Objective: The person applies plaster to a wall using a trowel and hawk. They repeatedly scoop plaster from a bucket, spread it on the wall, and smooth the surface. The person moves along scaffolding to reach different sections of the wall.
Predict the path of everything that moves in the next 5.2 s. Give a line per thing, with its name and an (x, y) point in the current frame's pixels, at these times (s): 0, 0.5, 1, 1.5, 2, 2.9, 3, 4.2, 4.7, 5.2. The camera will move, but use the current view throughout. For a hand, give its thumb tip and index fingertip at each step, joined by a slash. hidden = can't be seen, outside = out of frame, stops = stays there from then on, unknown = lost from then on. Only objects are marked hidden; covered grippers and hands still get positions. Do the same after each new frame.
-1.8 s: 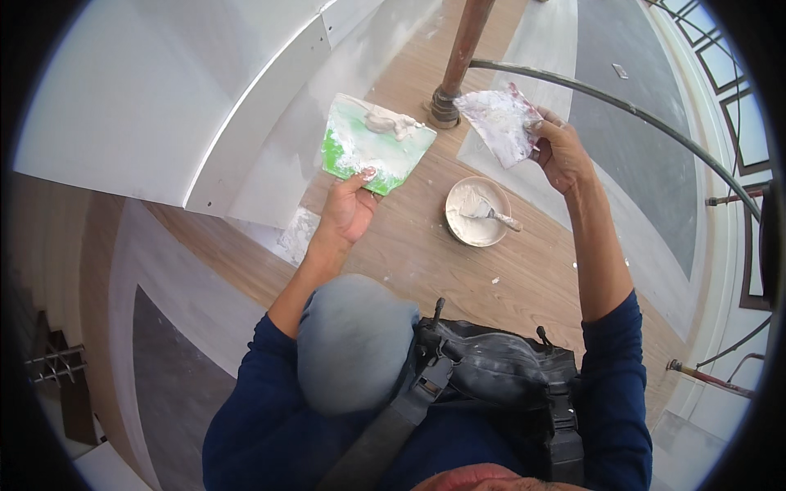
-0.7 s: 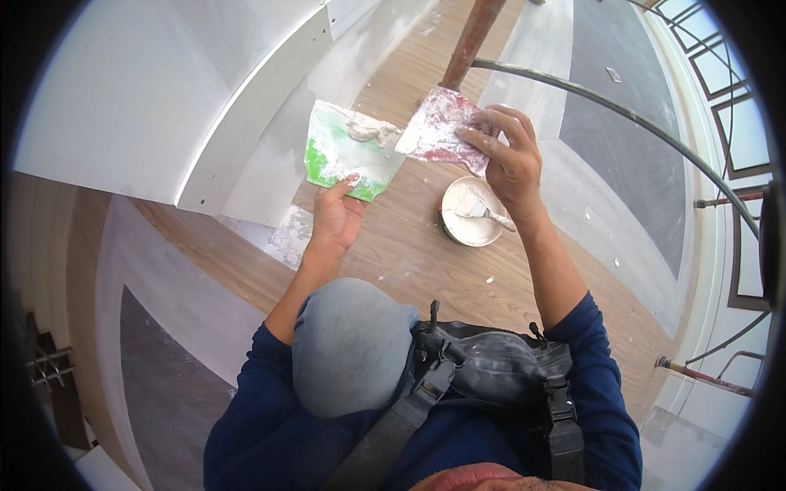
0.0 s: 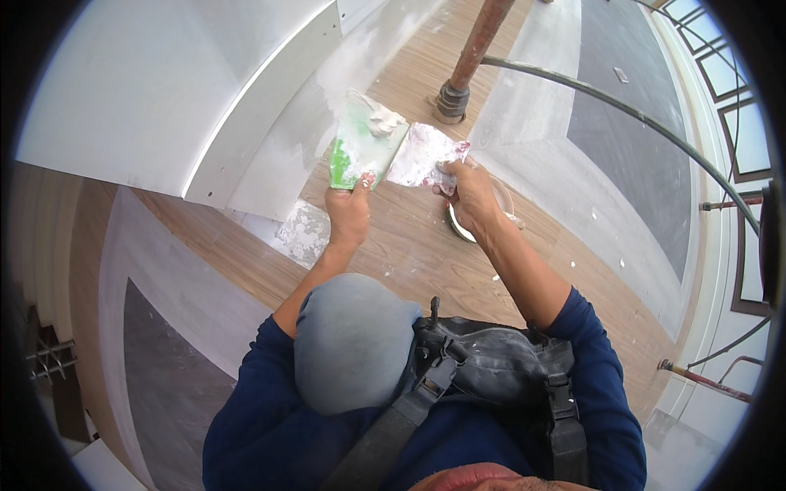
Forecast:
green plastic plaster scraper: (366, 141) (360, 144) (389, 152) (351, 170) (342, 226) (206, 143) (198, 100) outside (151, 14) (106, 40)
red plaster-covered scraper: (426, 157) (423, 162) (418, 155) (405, 130) (338, 29) (398, 24) (423, 1) outside (409, 19) (314, 49)
left hand: (369, 178)/(365, 163) (365, 176)/(367, 166) (374, 187)/(375, 156) (353, 193)/(362, 168) (325, 249)/(329, 231) (174, 232)/(162, 145) (163, 208)/(154, 120) (117, 92)/(114, 41) (111, 98)/(115, 46) (86, 123)/(86, 70)
right hand: (444, 163)/(441, 157) (439, 159)/(437, 153) (430, 160)/(426, 154) (422, 135)/(411, 120) (336, 38)/(337, 40) (390, 32)/(396, 19) (406, 23)/(414, 10) (350, 41)/(356, 10) (408, 27)/(402, 25) (325, 59)/(327, 40)

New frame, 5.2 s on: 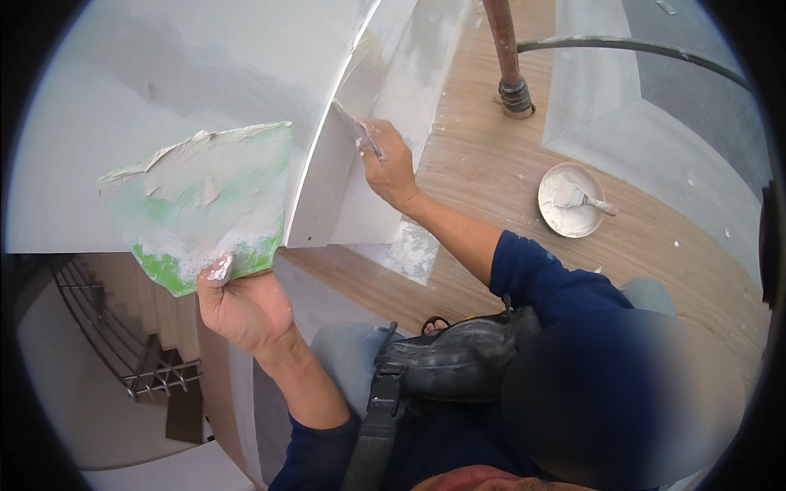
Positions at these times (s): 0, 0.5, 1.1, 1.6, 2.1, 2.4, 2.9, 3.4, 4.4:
green plastic plaster scraper: (203, 205) (199, 217) (198, 222) (208, 218) (186, 227) (185, 227) (205, 223) (194, 236) (156, 282)
red plaster-covered scraper: (360, 130) (378, 64) (359, 84) (396, 34) (360, 54) (339, 96) (355, 103) (380, 32) (386, 53)
left hand: (219, 261)/(196, 217) (211, 271)/(197, 229) (211, 278)/(200, 240) (217, 269)/(210, 239) (199, 277)/(192, 247) (198, 274)/(189, 246) (215, 274)/(208, 247) (205, 286)/(196, 261) (173, 330)/(163, 296)
right hand: (372, 136)/(368, 119) (413, 74)/(385, 62) (391, 99)/(363, 89) (427, 44)/(401, 30) (387, 54)/(382, 53) (369, 97)/(355, 88) (380, 120)/(367, 103) (393, 39)/(386, 27) (391, 63)/(388, 51)

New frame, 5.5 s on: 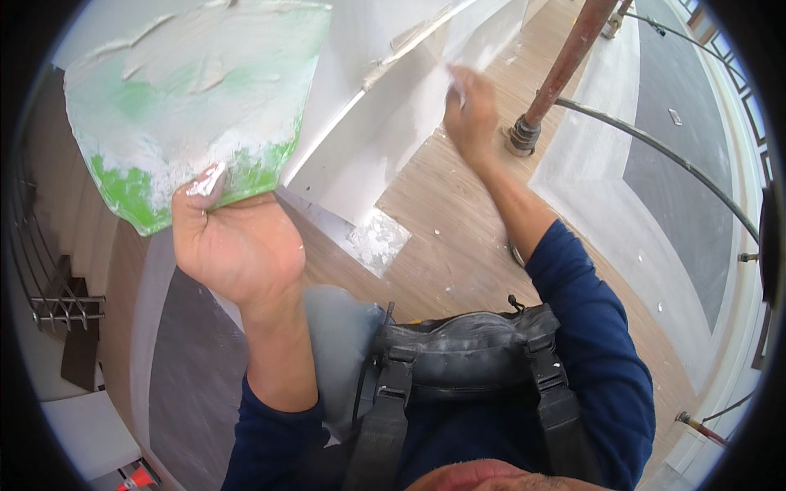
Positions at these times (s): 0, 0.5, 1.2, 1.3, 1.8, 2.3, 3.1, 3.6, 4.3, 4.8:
green plastic plaster scraper: (194, 104) (189, 119) (183, 154) (190, 153) (188, 164) (188, 173) (187, 178) stops
red plaster-covered scraper: (456, 83) (347, 109) (369, 128) (416, 83) (320, 156) (363, 150) (301, 187) (357, 160) (327, 152) (370, 123)
left hand: (197, 179)/(193, 129) (191, 178)/(189, 136) (186, 192)/(185, 160) (189, 191)/(187, 157) (189, 195)/(191, 163) (188, 197)/(185, 167) (196, 201)/(181, 163) stops
right hand: (454, 94)/(449, 68) (380, 122)/(361, 110) (402, 146)/(382, 127) (424, 101)/(413, 81) (350, 179)/(330, 153) (391, 167)/(361, 150) (333, 200)/(317, 181) (382, 180)/(351, 173) (356, 164)/(332, 166) (402, 133)/(368, 129)

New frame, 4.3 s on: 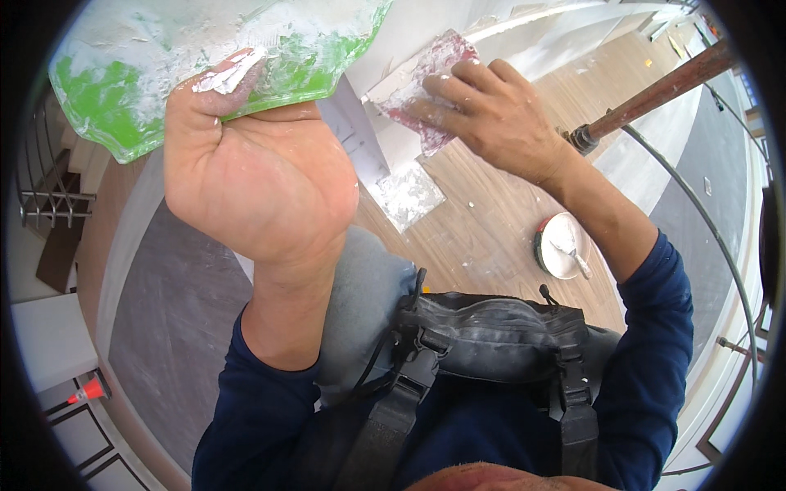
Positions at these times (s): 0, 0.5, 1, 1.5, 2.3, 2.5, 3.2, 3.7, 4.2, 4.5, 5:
green plastic plaster scraper: (209, 47) (214, 44) (207, 54) (228, 22) outside outside (635, 88) (603, 25) (172, 146) (458, 55) (509, 57)
red plaster-covered scraper: (420, 86) (486, 73) (439, 102) (438, 78) (562, 21) (586, 32) (689, 121) (626, 100) (585, 42) (474, 85) (551, 52)
left hand: (213, 81)/(211, 8) (215, 77)/(211, 12) (211, 82)/(203, 9) (218, 66)/outside (237, 6)/outside outside (617, 80)/(609, 61) (584, 16)/outside (130, 242)/(136, 143) (415, 77)/(395, 13) (411, 94)/(434, 75)
right hand: (454, 116)/(420, 107) (516, 102)/(486, 79) (462, 128)/(432, 111) (464, 100)/(439, 90) (583, 42)/(559, 22) (609, 48)/(593, 26) (686, 131)/(698, 108) (627, 119)/(622, 116) (583, 56)/(580, 53) (496, 111)/(501, 78) (561, 111)/(542, 104)

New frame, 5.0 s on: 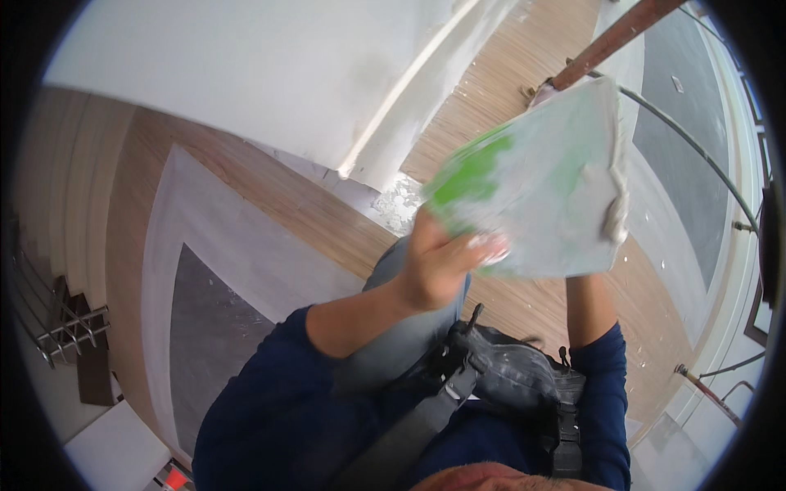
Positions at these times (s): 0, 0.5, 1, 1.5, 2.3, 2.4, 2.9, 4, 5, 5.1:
green plastic plaster scraper: (540, 187) (248, 292) (252, 295) (261, 302) (307, 295) (309, 297) (300, 294) (300, 295) (290, 296) (290, 293)
red plaster-covered scraper: (544, 93) (340, 277) (315, 256) (339, 275) (327, 244) (348, 265) (329, 259) (357, 270) (344, 239) (354, 235)
left hand: (464, 247)/(476, 218) (244, 325)/(235, 302) (251, 322)/(244, 300) (275, 319)/(262, 306) (311, 318)/(313, 308) (312, 318)/(313, 308) (307, 314)/(306, 304) (303, 317)/(302, 306) (296, 315)/(288, 300) (297, 313)/(289, 299)
right hand: (565, 164)/(543, 150) (373, 293)/(334, 290) (343, 295)/(339, 286) (349, 288)/(346, 277) (364, 292)/(360, 284) (365, 298)/(365, 291) (362, 294)/(357, 289) (375, 302)/(370, 294) (349, 264)/(338, 252) (359, 263)/(351, 252)

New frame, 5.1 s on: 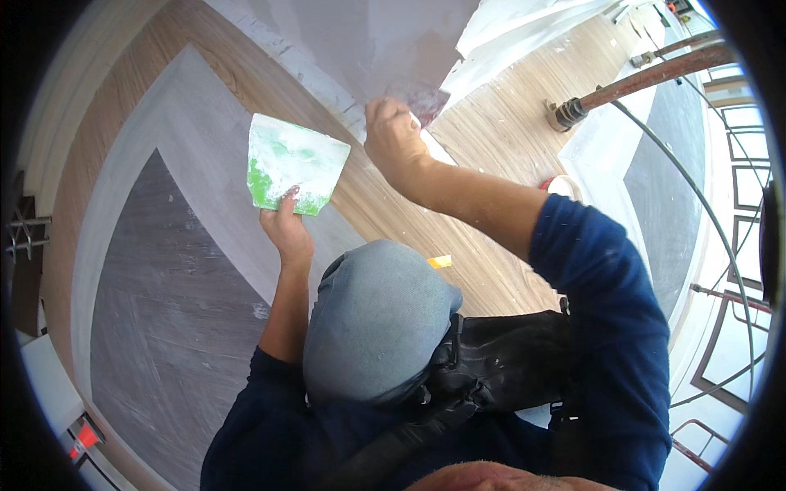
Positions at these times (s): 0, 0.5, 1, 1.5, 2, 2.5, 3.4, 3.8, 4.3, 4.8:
green plastic plaster scraper: (293, 163) (292, 162) (322, 147) (453, 83) (526, 55) (472, 14) (386, 30) (432, 75) (566, 162) (521, 145)
red plaster-covered scraper: (415, 102) (398, 16) (549, 115) (660, 68) (655, 32) (625, 10) (608, 22) (615, 41) (689, 181) (618, 139)
left hand: (293, 191)/(286, 175) (298, 184)/(292, 167) (315, 175)/(309, 153) (438, 121)/(397, 66) (587, 133)/(457, 30) (498, 54)/(429, 3) (362, 68)/(322, 26) (412, 111)/(378, 66) (538, 179)/(529, 140) (475, 170)/(474, 115)
right hand: (406, 139)/(400, 123) (402, 103)/(406, 87) (554, 148)/(547, 121) (667, 81)/(663, 72) (655, 40)/(654, 34) (629, 18)/(624, 14) (611, 37)/(602, 24) (619, 73)/(599, 70) (683, 198)/(694, 166) (628, 153)/(637, 128)

